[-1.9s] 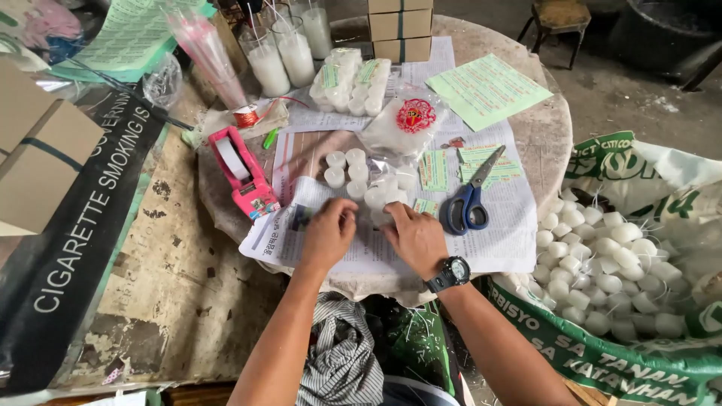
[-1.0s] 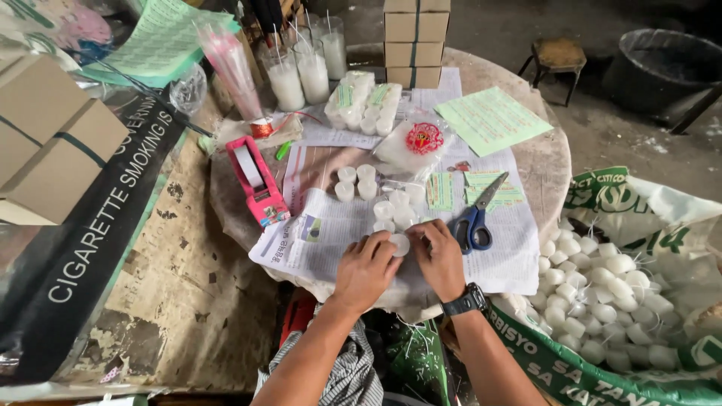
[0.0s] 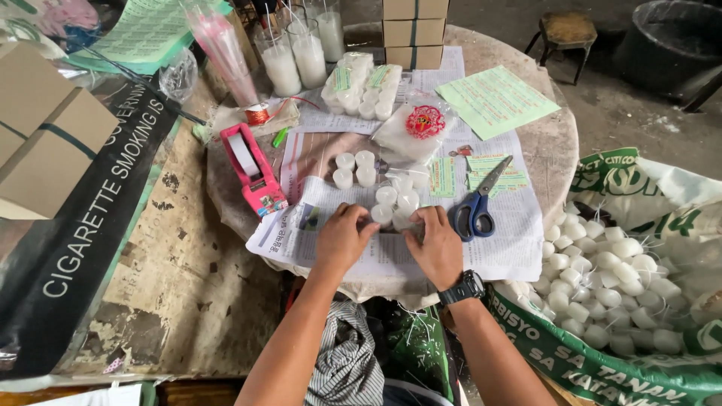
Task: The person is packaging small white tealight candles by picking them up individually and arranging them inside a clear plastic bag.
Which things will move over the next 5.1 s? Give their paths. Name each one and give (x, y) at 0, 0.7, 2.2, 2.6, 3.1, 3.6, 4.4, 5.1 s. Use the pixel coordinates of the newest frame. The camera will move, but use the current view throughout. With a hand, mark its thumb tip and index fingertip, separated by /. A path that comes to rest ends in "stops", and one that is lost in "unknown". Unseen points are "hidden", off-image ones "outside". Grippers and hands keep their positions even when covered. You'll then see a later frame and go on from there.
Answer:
white tealight candle: (343, 178) (343, 178) (343, 178) (351, 188) (379, 223) (391, 225) (388, 227) (386, 229)
left hand: (378, 228)/(365, 219) (376, 219)/(368, 226) (354, 197)/(348, 193) (362, 197)/(343, 174) (391, 244)/(391, 225) (373, 227)/(369, 222) (385, 226)/(370, 219) (366, 229)/(365, 224)
right hand: (408, 234)/(415, 221) (405, 232)/(420, 222) (409, 237)/(414, 222) (409, 232)/(410, 216) (411, 223)/(399, 221) (398, 242)/(397, 216) (388, 222)/(387, 225) (388, 243)/(388, 226)

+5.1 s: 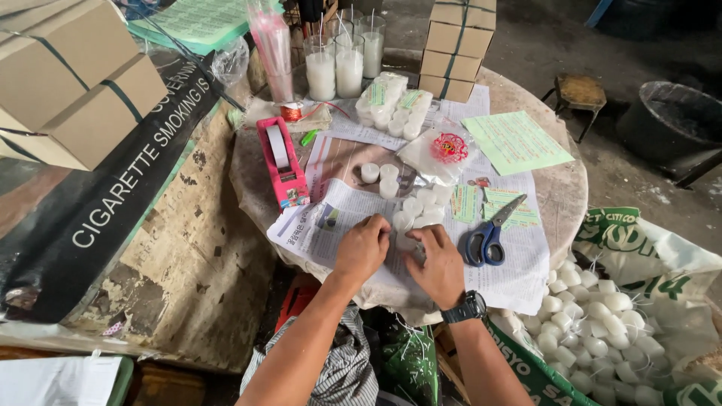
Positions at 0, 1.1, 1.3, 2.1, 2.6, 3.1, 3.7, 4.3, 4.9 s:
white tealight candle: (388, 188) (388, 188) (391, 185) (387, 189) (409, 223) (410, 234) (411, 245) (407, 257) (410, 247)
left hand: (385, 237)/(385, 232) (379, 203)/(380, 198) (394, 192)/(386, 178) (388, 198)/(382, 189) (417, 234)/(407, 218) (419, 259)/(415, 249) (385, 235)/(382, 232) (390, 257)/(378, 247) (385, 254)/(376, 255)
right hand: (407, 253)/(410, 237) (413, 245)/(418, 232) (427, 252)/(429, 239) (430, 247)/(430, 243) (435, 241)/(431, 245) (439, 243)/(430, 243) (416, 262)/(422, 244) (420, 255)/(419, 259) (419, 261)/(426, 259)

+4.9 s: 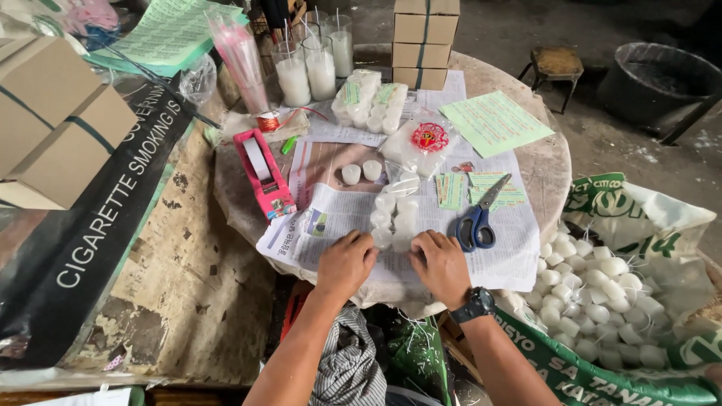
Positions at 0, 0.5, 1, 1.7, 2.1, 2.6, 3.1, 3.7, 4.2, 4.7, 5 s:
clear plastic bag of tealights: (395, 214) (397, 213) (399, 211) (397, 213) (397, 213) (393, 210) (391, 208) (381, 205) (387, 203) (391, 214) (393, 211)
white tealight candle: (351, 174) (351, 174) (351, 174) (351, 174) (351, 174) (351, 174) (351, 174) (347, 176) (384, 252) stops
left hand: (376, 252)/(367, 254) (376, 256)/(367, 255) (380, 254)/(369, 257) (378, 251)/(370, 256) (383, 252)/(373, 257) (379, 255)/(370, 257) (363, 237)/(364, 235) (355, 186)/(339, 163) (388, 267)/(385, 258) (383, 269)/(367, 245) (381, 276)/(364, 239)
right hand: (411, 254)/(417, 251) (437, 257)/(434, 236) (413, 254)/(419, 254) (412, 197)/(409, 195) (407, 198)/(403, 195) (407, 199)/(400, 191) (399, 196)/(391, 186) (387, 260)/(385, 227) (390, 232)/(384, 235) (401, 270)/(406, 249) (396, 270)/(406, 249)

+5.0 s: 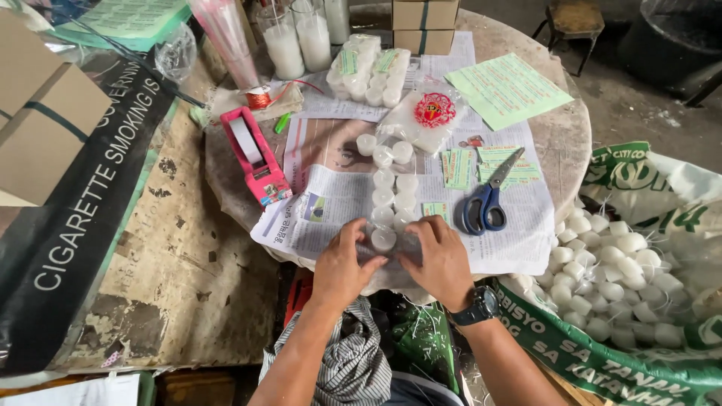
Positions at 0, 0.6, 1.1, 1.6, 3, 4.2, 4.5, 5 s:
white tealight candle: (382, 217) (378, 217) (379, 211) (379, 204) (374, 204) (378, 197) (375, 194) (373, 192)
white tealight candle: (405, 219) (401, 220) hidden hidden (396, 195) (400, 203) (399, 198) (395, 195)
white tealight candle: (384, 238) (383, 240) (381, 232) (380, 223) (371, 222) (377, 217) (377, 213) (377, 210)
white tealight candle: (365, 144) (365, 144) (365, 144) (365, 144) (383, 242) (399, 223) (400, 216) (400, 213)
left hand: (383, 263)/(364, 225) (359, 243)/(355, 233) (366, 240)/(364, 239) (354, 204)/(356, 200) (388, 245)/(390, 238) (379, 237)/(357, 237) (379, 230)/(363, 234) (376, 229)/(362, 228)
right hand: (399, 256)/(409, 234) (401, 245)/(404, 243) (384, 246)/(392, 229) (386, 239)/(388, 231) (410, 230)/(401, 236) (402, 245)/(421, 236) (408, 238)/(416, 239) (407, 236)/(417, 236)

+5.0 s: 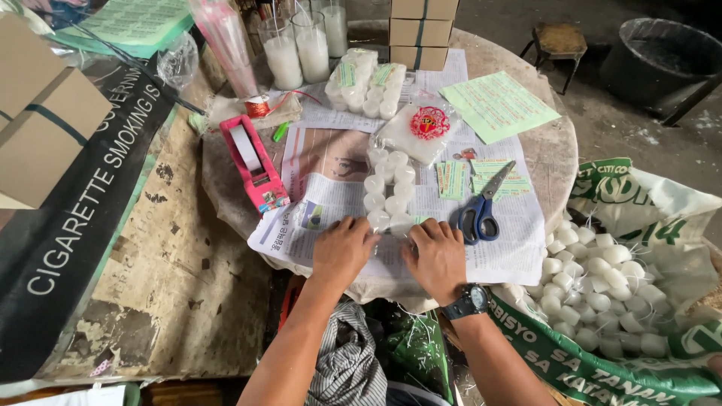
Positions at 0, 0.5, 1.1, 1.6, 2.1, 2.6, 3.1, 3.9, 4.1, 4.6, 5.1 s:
clear plastic bag of tealights: (389, 192) (391, 195) (388, 193) (385, 196) (382, 191) (379, 185) (376, 183) (370, 171) stops
white tealight candle: hidden hidden (400, 195) (400, 196) (397, 195) (389, 183) (385, 174) stops
white tealight candle: (373, 202) (376, 205) (372, 208) (371, 213) (370, 211) (368, 202) (365, 197) (361, 182) stops
white tealight candle: (396, 205) (398, 207) (395, 211) (394, 214) (392, 211) (389, 202) (386, 201) (381, 186) stops
white tealight candle: (378, 220) (380, 224) (378, 227) (379, 231) (380, 229) (377, 219) (373, 216) (369, 206) stops
white tealight candle: (400, 223) (404, 226) (403, 228) (405, 229) (404, 226) (400, 217) (396, 217) (391, 206) (392, 206) (386, 197) (388, 203)
left hand: (377, 239)/(363, 237) (367, 178)/(360, 177) (374, 166)/(365, 170) (364, 166)/(358, 167) (358, 181)/(353, 185) (364, 185)/(353, 193) (352, 203)/(346, 198) (380, 231)/(353, 212) (370, 219)/(356, 218) (364, 213)/(353, 212) (372, 225)/(350, 210)
right hand: (406, 246)/(416, 246) (419, 173)/(425, 157) (404, 168)/(407, 149) (395, 166)/(391, 145) (399, 177)/(410, 180) (398, 189)/(409, 197) (398, 191)/(408, 199) (394, 234)/(411, 210) (399, 222)/(410, 218) (391, 215)/(403, 214) (392, 230)/(403, 221)

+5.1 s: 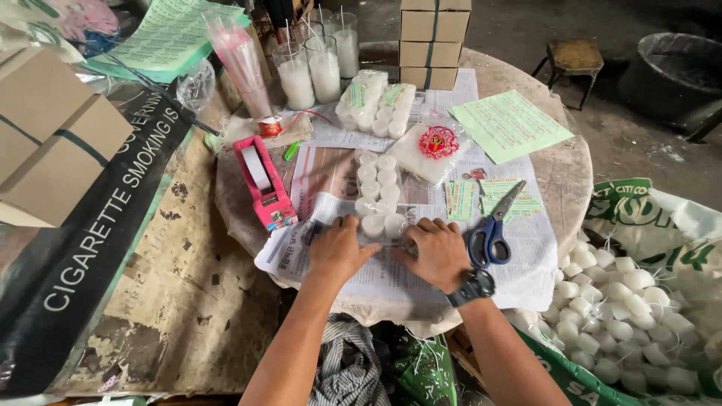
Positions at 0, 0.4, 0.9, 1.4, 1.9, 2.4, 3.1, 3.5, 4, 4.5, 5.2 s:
small green paper label: hidden (431, 266) (427, 259) (421, 262) (425, 306) (381, 282) (384, 220) (385, 216) (378, 219) stops
left hand: (378, 248)/(356, 232) (374, 254)/(356, 222) (410, 302)/(396, 300) (419, 318)/(405, 313) (420, 331)/(422, 330) (378, 296)/(381, 293) (384, 239)/(394, 244) (382, 244)/(392, 244) (393, 257)/(392, 243) (400, 280)/(395, 264) (380, 262)/(378, 258)
right hand: (399, 254)/(410, 245) (431, 248)/(432, 236) (430, 270)/(438, 251) (426, 275)/(415, 249) (418, 297)/(437, 282) (395, 244)/(392, 239) (398, 241)/(388, 239) (398, 242)/(388, 240) (397, 243)/(388, 239) (407, 241)/(399, 234) (390, 248)/(382, 235)

